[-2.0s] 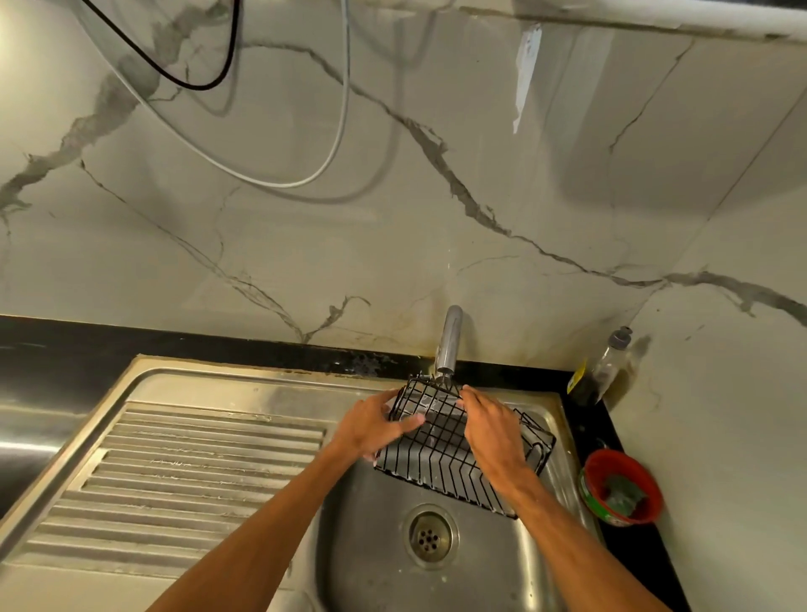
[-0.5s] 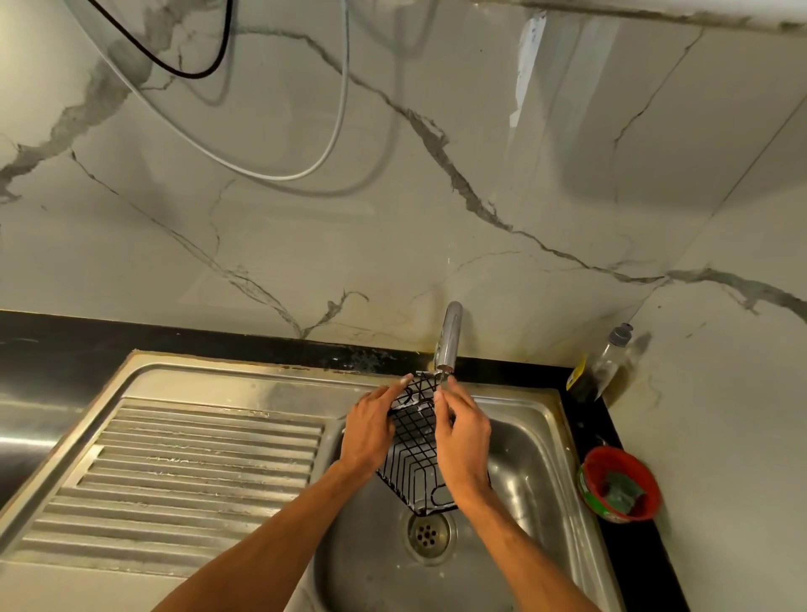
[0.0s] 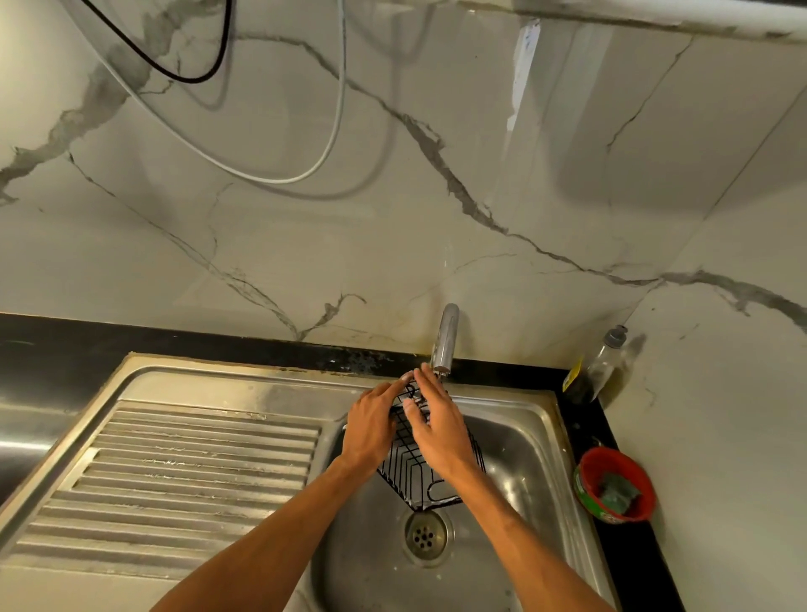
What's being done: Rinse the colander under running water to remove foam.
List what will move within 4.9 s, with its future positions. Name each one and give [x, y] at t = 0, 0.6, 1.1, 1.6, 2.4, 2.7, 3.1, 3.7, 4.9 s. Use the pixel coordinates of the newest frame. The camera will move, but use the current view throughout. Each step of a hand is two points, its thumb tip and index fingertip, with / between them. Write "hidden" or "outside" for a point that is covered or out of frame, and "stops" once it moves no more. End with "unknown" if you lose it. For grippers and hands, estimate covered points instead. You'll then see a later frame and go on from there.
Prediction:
black wire basket colander: [424, 448] [427, 442] [428, 444] [417, 435] [427, 437] [425, 431] [416, 422] [406, 424] [441, 444]
left hand: [389, 416]/[406, 372] [425, 411]/[389, 352] [402, 437]/[396, 392] [389, 414]/[396, 386] [400, 419]/[395, 392] [392, 418]/[387, 386] [378, 420]/[373, 378] [374, 430]/[361, 386] [421, 410]/[423, 401]
right hand: [405, 399]/[416, 368] [463, 413]/[451, 385] [469, 420]/[450, 395] [421, 413]/[424, 372] [415, 432]/[421, 404] [428, 423]/[431, 403] [415, 407]/[413, 393] [412, 416]/[417, 389] [407, 404]/[406, 379]

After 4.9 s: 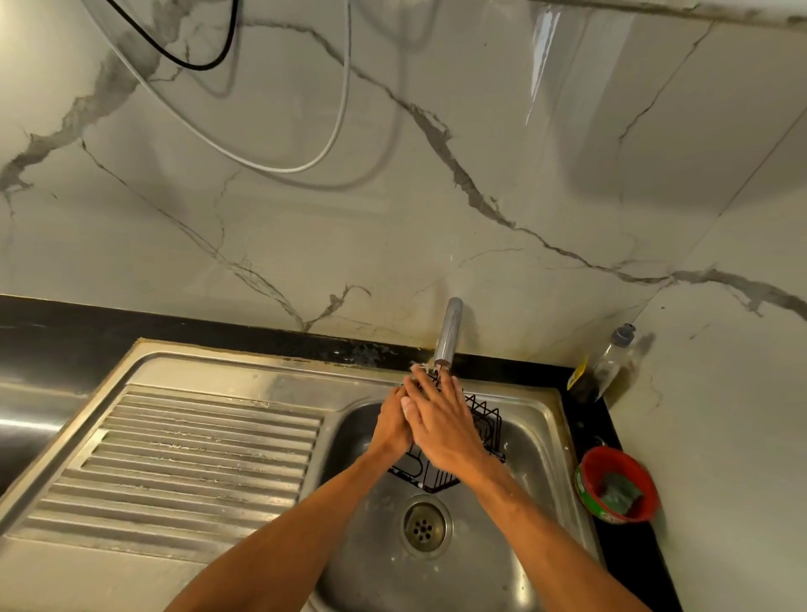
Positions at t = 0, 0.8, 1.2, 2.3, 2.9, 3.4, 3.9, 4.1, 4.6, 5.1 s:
black wire basket colander: [441, 437] [418, 419] [424, 429] [390, 421] [398, 419] [429, 417] [429, 417] [430, 420] [429, 427] [422, 429]
left hand: [422, 402]/[424, 394] [387, 398]/[383, 378] [394, 403]/[392, 381] [351, 425]/[341, 391] [362, 421]/[356, 386] [390, 421]/[384, 384] [403, 396]/[394, 375] [410, 389]/[398, 371] [402, 414]/[406, 377] [388, 424]/[390, 385]
right hand: [408, 396]/[408, 372] [398, 407]/[398, 378] [406, 381]/[418, 356] [424, 404]/[436, 376] [405, 417]/[423, 380] [418, 428]/[424, 397] [417, 401]/[418, 373] [421, 389]/[423, 363] [415, 371]/[412, 364] [431, 374]/[427, 385]

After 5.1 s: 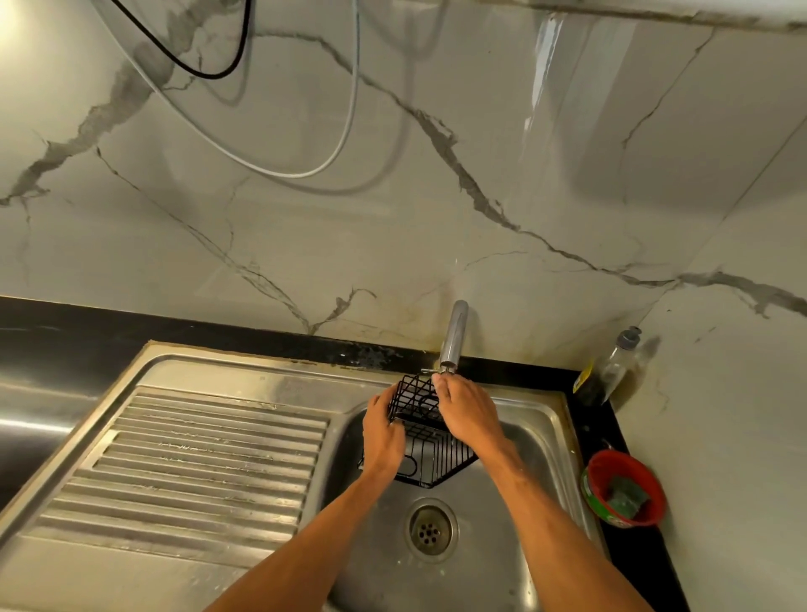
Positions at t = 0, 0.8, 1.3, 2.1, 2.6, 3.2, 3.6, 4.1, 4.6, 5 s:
black wire basket colander: [427, 430] [412, 427] [410, 422] [408, 415] [415, 422] [433, 444] [415, 432] [422, 429] [426, 433] [431, 437]
left hand: [394, 425]/[395, 387] [373, 422]/[370, 388] [371, 406]/[366, 379] [374, 418]/[366, 377] [392, 414]/[385, 370] [402, 451]/[384, 387] [388, 441]/[377, 392] [406, 434]/[389, 385] [409, 436]/[391, 386] [417, 440]/[397, 389]
right hand: [437, 375]/[433, 387] [434, 405]/[438, 391] [446, 377]/[443, 365] [437, 409]/[444, 383] [425, 415]/[450, 364] [495, 413]/[489, 386] [475, 425]/[476, 381] [423, 409]/[418, 383] [411, 430]/[416, 394] [434, 423]/[438, 388]

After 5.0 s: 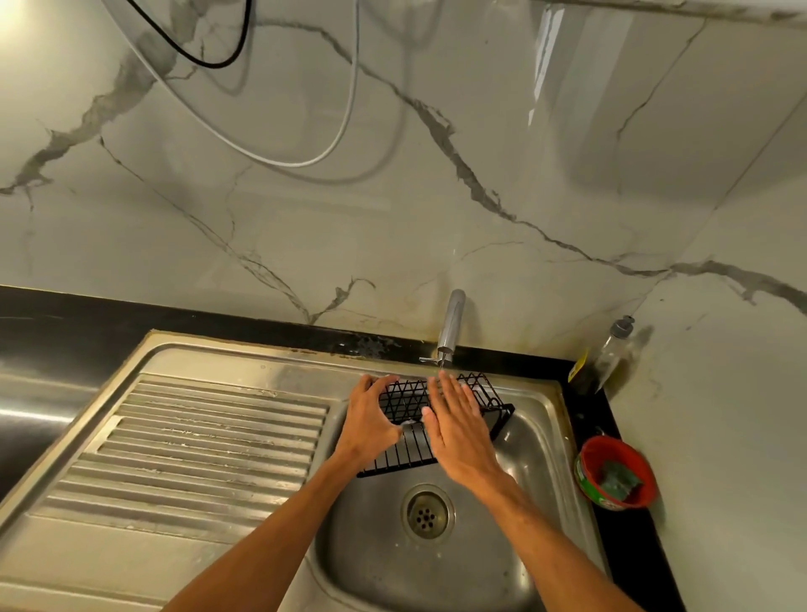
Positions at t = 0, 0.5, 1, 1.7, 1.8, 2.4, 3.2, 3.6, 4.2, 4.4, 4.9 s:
black wire basket colander: [429, 421] [407, 417] [398, 413] [443, 415] [447, 414] [446, 441] [420, 446] [407, 448] [412, 447] stops
left hand: [414, 425]/[395, 376] [388, 421]/[372, 374] [381, 420]/[363, 373] [416, 416]/[412, 367] [420, 414]/[420, 363] [417, 397]/[427, 352] [420, 388]/[435, 396] [415, 374]/[425, 395] [413, 383]/[427, 396] [408, 381]/[423, 395] [405, 390]/[423, 397]
right hand: [431, 406]/[436, 374] [443, 387]/[454, 362] [424, 384]/[436, 361] [438, 383]/[433, 365] [439, 378]/[440, 354] [457, 394]/[459, 398] [448, 385]/[455, 357] [423, 387]/[430, 348] [429, 395]/[432, 358] [431, 383]/[432, 349] [430, 393]/[430, 358]

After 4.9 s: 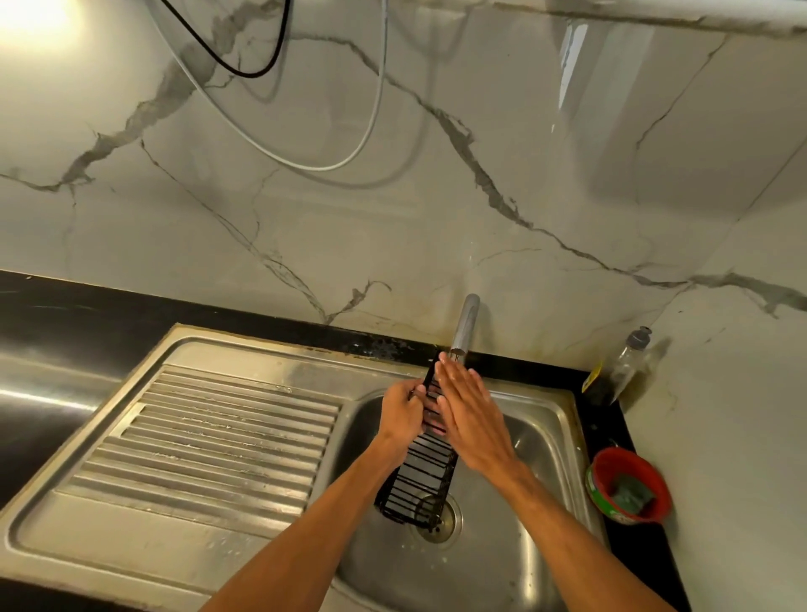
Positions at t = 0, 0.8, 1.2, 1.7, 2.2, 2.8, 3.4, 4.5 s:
black wire basket colander: [422, 452] [433, 453] [422, 442] [431, 441] [443, 442] [448, 435] [439, 433] [438, 454]
left hand: [416, 391]/[434, 400] [423, 396]/[445, 401] [415, 393]/[429, 397] [415, 397]/[432, 401] [423, 393]/[443, 410] [430, 374]/[456, 395] [410, 359]/[458, 384] [426, 400]/[421, 425]
right hand: [441, 395]/[443, 361] [437, 438]/[432, 398] [448, 441]/[452, 401] [478, 372]/[470, 380] [465, 395]/[469, 381] [436, 401]/[437, 369] [437, 410]/[432, 381] [460, 386]/[451, 382]

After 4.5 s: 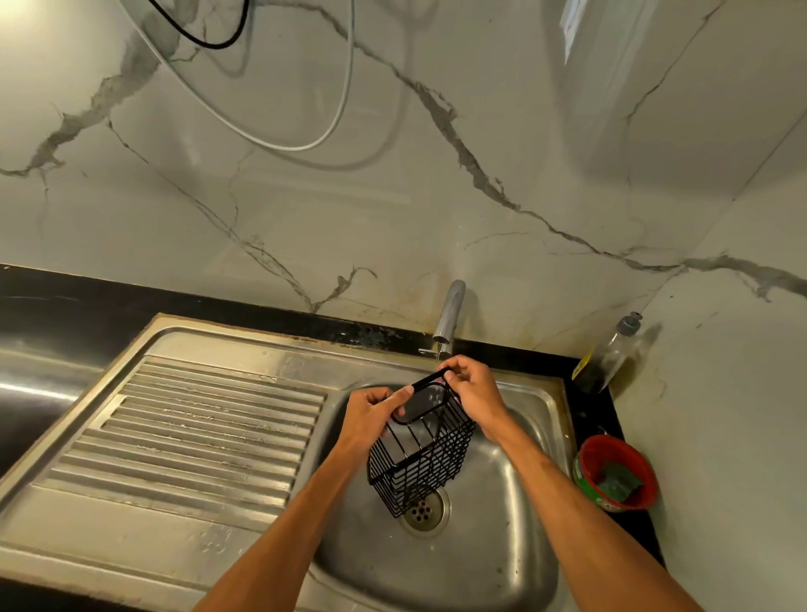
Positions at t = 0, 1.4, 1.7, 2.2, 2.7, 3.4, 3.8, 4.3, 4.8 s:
black wire basket colander: [421, 443] [409, 423] [407, 421] [424, 418] [399, 434] [412, 419] [422, 413] [412, 418] [411, 436]
left hand: [409, 388]/[404, 413] [396, 359]/[391, 386] [386, 354]/[389, 377] [410, 362]/[418, 380] [379, 389]/[367, 424] [385, 365]/[374, 392] [400, 359]/[385, 377] [380, 368]/[361, 384] [361, 395]/[348, 409]
right hand: [445, 374]/[435, 369] [444, 397]/[448, 368] [434, 394]/[441, 363] [441, 357]/[433, 352] [433, 371]/[421, 360] [431, 380]/[445, 384] [423, 378]/[432, 344] [414, 407]/[426, 366] [478, 392]/[478, 384]

